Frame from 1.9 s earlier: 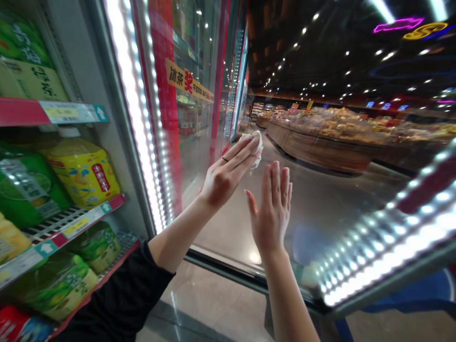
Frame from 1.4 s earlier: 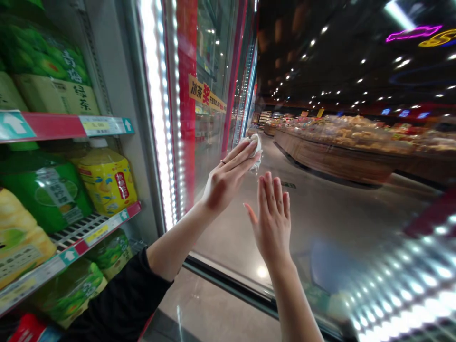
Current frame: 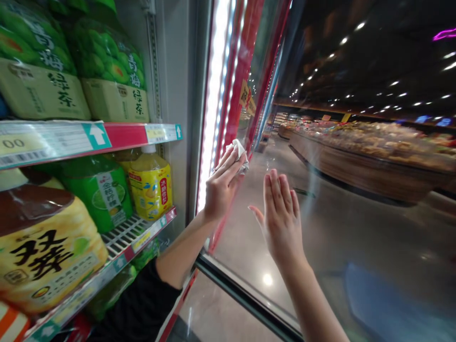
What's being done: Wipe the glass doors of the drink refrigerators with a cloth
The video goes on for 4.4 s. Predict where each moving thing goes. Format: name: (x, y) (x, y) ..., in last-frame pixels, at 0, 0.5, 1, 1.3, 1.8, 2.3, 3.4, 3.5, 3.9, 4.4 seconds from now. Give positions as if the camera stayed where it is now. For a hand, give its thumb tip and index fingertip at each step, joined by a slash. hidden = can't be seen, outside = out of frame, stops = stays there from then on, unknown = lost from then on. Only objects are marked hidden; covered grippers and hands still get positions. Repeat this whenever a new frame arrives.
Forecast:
white wiping cloth: (239, 157) (231, 185) (231, 184) (238, 180) (255, 188) (264, 194) (337, 222) (351, 231) (374, 237) (389, 232)
left hand: (236, 172)/(247, 154) (230, 198)/(236, 184) (231, 197)/(238, 182) (239, 194)/(247, 179) (253, 201)/(263, 188) (260, 205)/(272, 193) (329, 233)/(357, 222) (339, 240)/(379, 237) (354, 245)/(407, 246) (364, 242)/(431, 246)
right hand: (258, 201)/(270, 178) (256, 201)/(271, 176) (282, 232)/(301, 211) (282, 230)/(301, 210) (287, 239)/(319, 222) (295, 241)/(322, 225) (346, 266)/(412, 266) (347, 266)/(409, 264) (360, 267)/(426, 269) (381, 263)/outside

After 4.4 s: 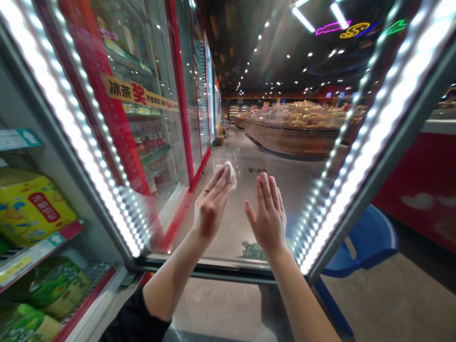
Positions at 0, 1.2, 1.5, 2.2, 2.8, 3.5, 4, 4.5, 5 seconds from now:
white wiping cloth: (229, 175) (253, 153) (264, 176) (266, 165) (289, 178) (343, 165) (336, 185) (321, 184) (307, 190)
left hand: (226, 188)/(237, 175) (248, 174)/(265, 157) (259, 190)/(277, 176) (260, 181)/(279, 165) (282, 189)/(308, 175) (330, 182)/(365, 170) (327, 199)/(357, 190) (310, 199)/(343, 190) (298, 203)/(329, 198)
right hand: (248, 200)/(261, 180) (286, 205)/(303, 186) (284, 204)/(299, 186) (328, 205)/(343, 185) (333, 209)/(355, 189) (347, 215)/(375, 196) (338, 221)/(365, 204) (326, 226)/(351, 211) (330, 225)/(345, 202)

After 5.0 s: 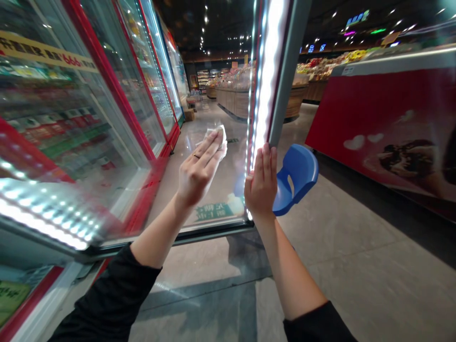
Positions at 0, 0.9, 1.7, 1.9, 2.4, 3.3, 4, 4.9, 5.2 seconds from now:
white wiping cloth: (219, 140) (224, 151) (197, 144) (172, 156) (150, 155) (95, 149) (89, 175) (1, 180) (8, 168)
left hand: (218, 157)/(236, 143) (224, 167)/(239, 153) (197, 161)/(206, 144) (177, 170)/(179, 153) (159, 171)/(156, 155) (111, 171)/(95, 150) (101, 186)/(88, 173) (23, 189)/(4, 176) (31, 180)/(15, 166)
right hand: (256, 174)/(260, 146) (259, 177)/(263, 153) (230, 174)/(222, 153) (223, 176)/(213, 154) (209, 174)/(198, 155) (165, 185)/(155, 159) (136, 189)/(119, 160) (115, 190)/(75, 162) (87, 194)/(20, 171)

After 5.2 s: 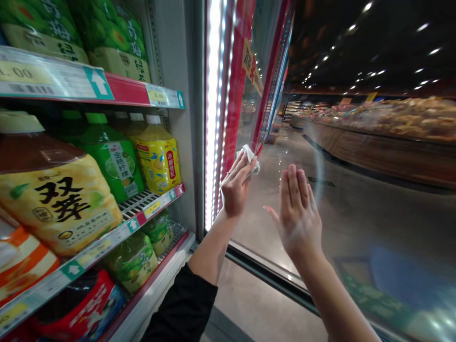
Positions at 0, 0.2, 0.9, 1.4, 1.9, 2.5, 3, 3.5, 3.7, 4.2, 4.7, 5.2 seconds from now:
white wiping cloth: (249, 159) (226, 152) (222, 166) (288, 173) (435, 220) outside outside outside outside outside outside outside
left hand: (251, 172)/(258, 160) (231, 160)/(235, 150) (224, 173)/(227, 164) (288, 190)/(299, 176) (421, 239)/outside outside outside outside outside outside outside (447, 260)/outside
right hand: (275, 200)/(291, 173) (273, 198)/(286, 172) (294, 216)/(315, 188) (322, 225)/(363, 196) outside outside outside outside outside outside outside outside

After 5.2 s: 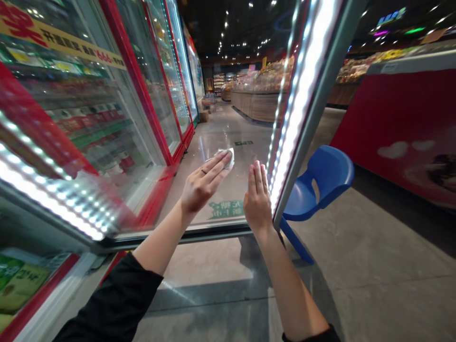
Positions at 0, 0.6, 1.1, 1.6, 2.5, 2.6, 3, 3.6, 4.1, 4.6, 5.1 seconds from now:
white wiping cloth: (227, 159) (210, 171) (194, 164) (177, 170) (120, 169) (129, 172) (100, 174) (76, 178) (58, 187) (59, 193) (70, 196)
left hand: (224, 175)/(239, 164) (208, 183)/(220, 172) (195, 177)/(202, 165) (179, 185)/(181, 172) (130, 182)/(123, 170) (138, 186)/(131, 174) (113, 185)/(106, 174) (89, 188)/(79, 176) (69, 196)/(64, 185) (67, 198)/(63, 187) (77, 203)/(73, 194)
right hand: (255, 190)/(254, 168) (241, 191)/(235, 170) (228, 190)/(217, 169) (204, 185)/(202, 166) (171, 186)/(156, 167) (169, 185)/(155, 166) (152, 187)/(134, 166) (141, 190)/(124, 165) (137, 193)/(124, 165) (138, 190)/(124, 164) (139, 192)/(120, 167)

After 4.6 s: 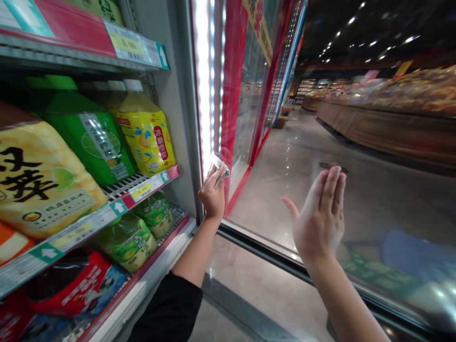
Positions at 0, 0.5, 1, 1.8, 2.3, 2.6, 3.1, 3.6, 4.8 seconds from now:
white wiping cloth: (219, 167) (221, 172) (244, 178) (287, 176) (305, 182) (307, 202) (346, 214) (344, 203) (438, 225)
left hand: (221, 173)/(225, 164) (223, 181)/(224, 172) (247, 188)/(251, 178) (280, 194)/(297, 185) (300, 198)/(318, 191) (302, 212)/(319, 210) (334, 226)/(369, 225) (334, 215)/(372, 215) (406, 239)/outside
right hand: (285, 195)/(327, 172) (286, 197)/(326, 174) (294, 199)/(325, 171) (315, 216)/(355, 192) (344, 228)/(400, 204) (361, 239)/(428, 222) (383, 239)/outside (374, 235)/outside (453, 271)/outside

